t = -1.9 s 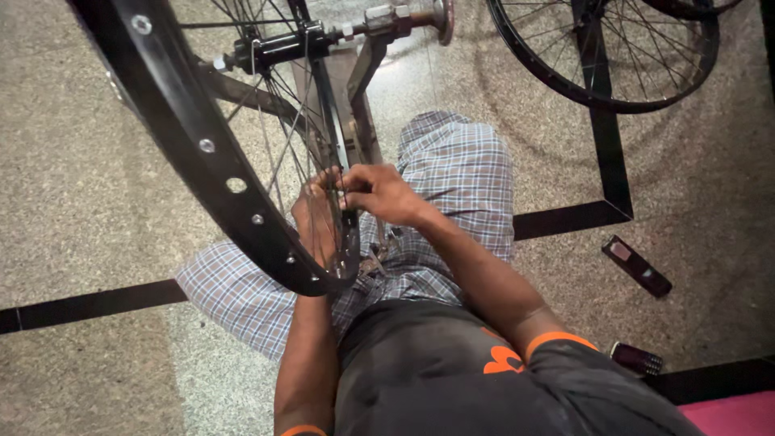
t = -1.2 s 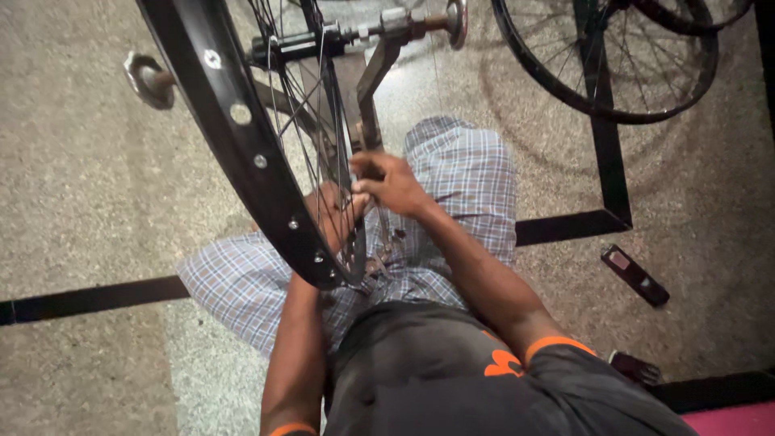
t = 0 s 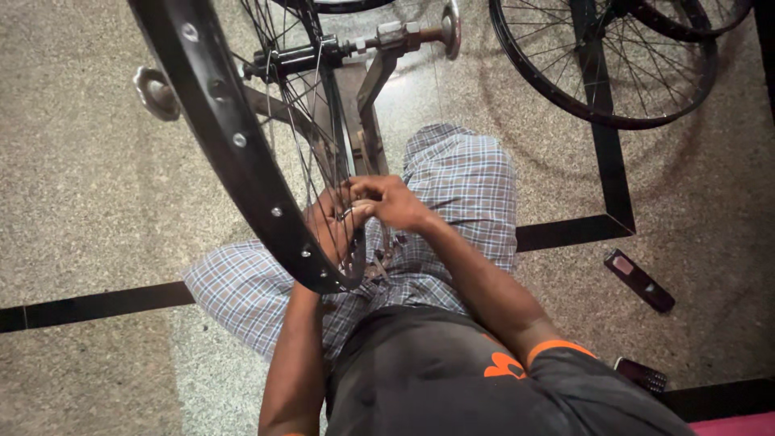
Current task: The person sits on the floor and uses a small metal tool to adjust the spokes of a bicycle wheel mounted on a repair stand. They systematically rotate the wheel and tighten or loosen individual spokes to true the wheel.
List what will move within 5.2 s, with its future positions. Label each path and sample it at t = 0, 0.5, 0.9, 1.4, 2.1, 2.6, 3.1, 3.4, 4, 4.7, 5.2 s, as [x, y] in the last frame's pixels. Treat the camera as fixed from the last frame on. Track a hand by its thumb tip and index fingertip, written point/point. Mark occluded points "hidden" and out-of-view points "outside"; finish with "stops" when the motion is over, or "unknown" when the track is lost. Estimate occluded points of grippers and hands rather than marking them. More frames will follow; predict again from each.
black spoked bicycle wheel: [260, 127] [246, 121] [238, 120] [227, 113] [257, 129] [268, 130] [260, 126] [269, 130] [258, 126] [272, 130] [273, 135]
small ring-shaped metal spoke wrench: [344, 212] [343, 215] [343, 215] [345, 222] [349, 195] [351, 195] [349, 206] [349, 207] [343, 204] [343, 212] [343, 204]
left hand: [368, 209]/[350, 199] [367, 207]/[359, 201] [365, 210]/[357, 208] [363, 221]/[356, 207] [344, 190]/[349, 177] [349, 186]/[353, 183] [346, 211]/[350, 198] [359, 213]/[349, 209] [333, 198]/[335, 203] [347, 207]/[351, 194] [356, 203]/[342, 204]
right hand: [358, 209]/[351, 197] [358, 208]/[357, 201] [355, 210]/[359, 203] [360, 211]/[357, 209] [357, 189]/[351, 177] [358, 199]/[359, 176] [358, 205]/[355, 192] [359, 206]/[358, 194] [352, 210]/[347, 196] [353, 216]/[353, 199] [355, 214]/[342, 192]

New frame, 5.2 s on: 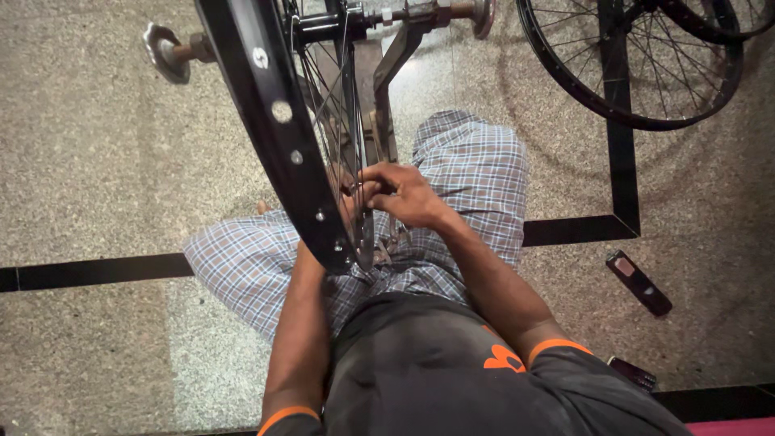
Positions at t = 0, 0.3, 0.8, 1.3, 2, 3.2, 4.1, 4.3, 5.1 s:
black spoked bicycle wheel: [293, 115] [295, 120] [298, 125] [296, 126] [298, 127] [309, 125] [329, 127] [350, 123] [258, 133]
small ring-shaped metal spoke wrench: [358, 190] [371, 156] [357, 170] [354, 180] [355, 182] [383, 171] [377, 179] [372, 178] [350, 174]
left hand: [370, 191]/[355, 190] [354, 151]/[327, 118] [343, 157]/[342, 140] [357, 176]/[357, 160] [372, 184]/[371, 183] [376, 167]/[364, 164] [356, 146]/[359, 137] [354, 142]/[355, 140] [339, 154]/[321, 136]
right hand: [370, 201]/[358, 178] [381, 159]/[376, 142] [353, 177]/[364, 165] [362, 188]/[369, 184] [357, 171]/[357, 150] [389, 168]/[388, 161] [381, 180]/[380, 173] [390, 175]/[390, 172] [360, 181]/[353, 167]

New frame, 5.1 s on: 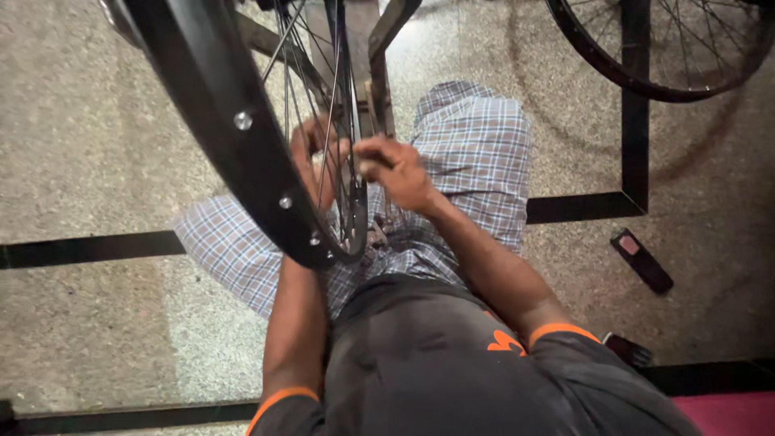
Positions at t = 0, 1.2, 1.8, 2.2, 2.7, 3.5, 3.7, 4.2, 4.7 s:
black spoked bicycle wheel: [260, 115] [290, 123] [287, 123] [299, 120] [308, 117] [284, 121] [285, 122] [283, 127] [281, 117]
small ring-shaped metal spoke wrench: [355, 161] [356, 156] [353, 162] [369, 198] [375, 155] [355, 162] [363, 168] [374, 137] [351, 149]
left hand: [345, 140]/[326, 121] [367, 162]/[348, 164] [370, 170]/[344, 161] [359, 206]/[369, 192] [362, 139]/[365, 126] [348, 129]/[337, 122] [350, 121]/[329, 90] [351, 131]/[333, 101] [365, 169]/[336, 121]
right hand: [364, 169]/[358, 154] [357, 155]/[359, 131] [356, 158]/[358, 156] [368, 196]/[370, 193] [379, 159]/[376, 144] [363, 167]/[367, 157] [367, 171]/[368, 160] [382, 137]/[372, 115] [354, 150]/[353, 133]

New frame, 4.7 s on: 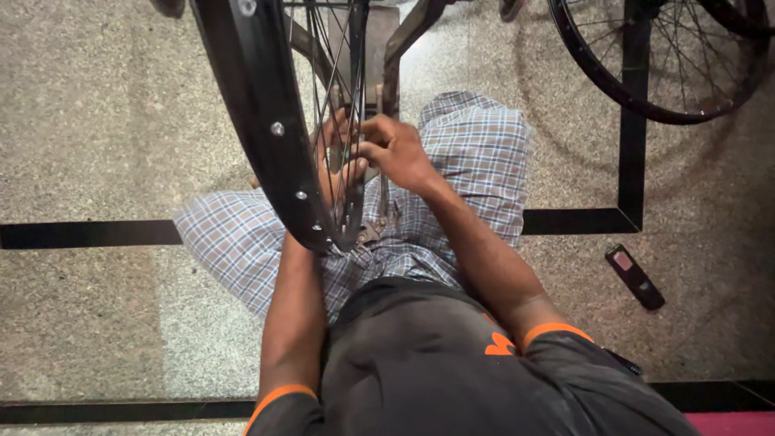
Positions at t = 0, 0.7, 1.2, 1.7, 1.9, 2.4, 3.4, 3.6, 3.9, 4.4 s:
black spoked bicycle wheel: [286, 109] [309, 112] [312, 107] [308, 108] [301, 108] [305, 113] [290, 113] [280, 113] [294, 115] [293, 115]
small ring-shaped metal spoke wrench: [355, 143] [365, 153] [372, 194] [375, 189] [370, 174] [372, 221] [361, 151] [354, 142] [373, 118] [354, 152]
left hand: [368, 164]/[340, 115] [355, 142]/[352, 120] [360, 172]/[370, 163] [368, 190]/[370, 175] [377, 154]/[368, 138] [367, 220]/[365, 199] [348, 146]/[351, 140] [330, 137]/[345, 140] [350, 146]/[353, 141] [345, 137]/[349, 146]
right hand: [357, 144]/[357, 128] [368, 160]/[365, 148] [375, 208]/[374, 185] [375, 206]/[378, 194] [375, 189]/[371, 170] [381, 237]/[380, 218] [366, 160]/[358, 134] [361, 144]/[353, 129] [383, 118]/[381, 100] [359, 157]/[357, 146]

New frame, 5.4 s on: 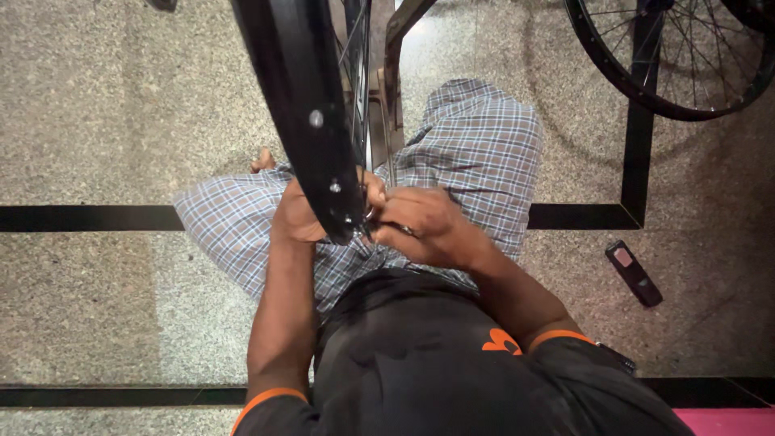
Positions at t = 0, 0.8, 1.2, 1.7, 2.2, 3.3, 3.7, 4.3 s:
black spoked bicycle wheel: [309, 107] [320, 102] [317, 104] [317, 108] [329, 106] [317, 106] stops
small ring-shaped metal spoke wrench: [369, 220] [374, 143] [368, 142] [410, 94] [426, 95] [414, 100] [413, 110] [403, 136]
left hand: [339, 191]/[362, 183] [368, 139]/[369, 128] [363, 136]/[366, 127] [365, 247]/[355, 224] [342, 154]/[341, 146] [354, 114]/[357, 108] stops
right hand: [380, 235]/[380, 221] [375, 152]/[377, 130] [373, 149]/[368, 127] [411, 95]/[408, 76] [430, 95]/[434, 78] [419, 101]/[421, 87] [415, 113]/[416, 97] [404, 144]/[394, 140]

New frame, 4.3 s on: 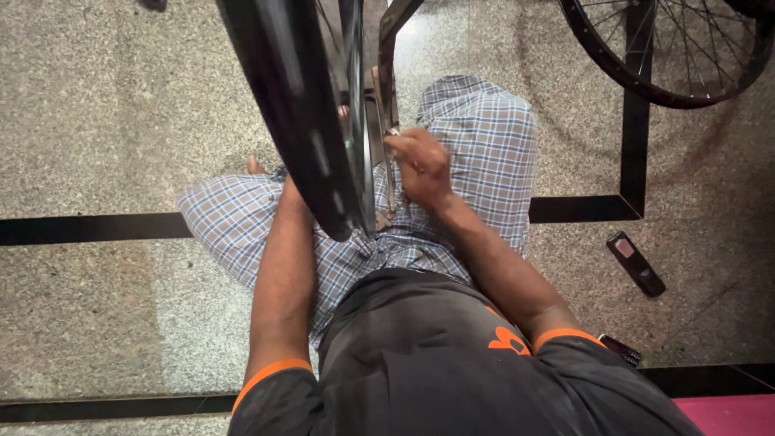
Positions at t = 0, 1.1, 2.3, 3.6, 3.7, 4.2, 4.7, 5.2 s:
small ring-shaped metal spoke wrench: [394, 134] [386, 148] [378, 153] [384, 124] [370, 124] [356, 137] [365, 133] [372, 127]
left hand: [344, 112]/[348, 107] [342, 110]/[346, 107] [341, 107]/[347, 107] [337, 122]/[344, 123] [335, 128]/[342, 128] [352, 137]/[354, 137] [363, 149]/[360, 153] [377, 153]/[373, 153]
right hand: [395, 142]/[384, 139] [384, 164]/[381, 156] [374, 177]/[375, 164] [388, 128]/[388, 110] [379, 126]/[376, 107] [365, 136]/[355, 124] [372, 132]/[363, 132] [376, 127]/[371, 121]

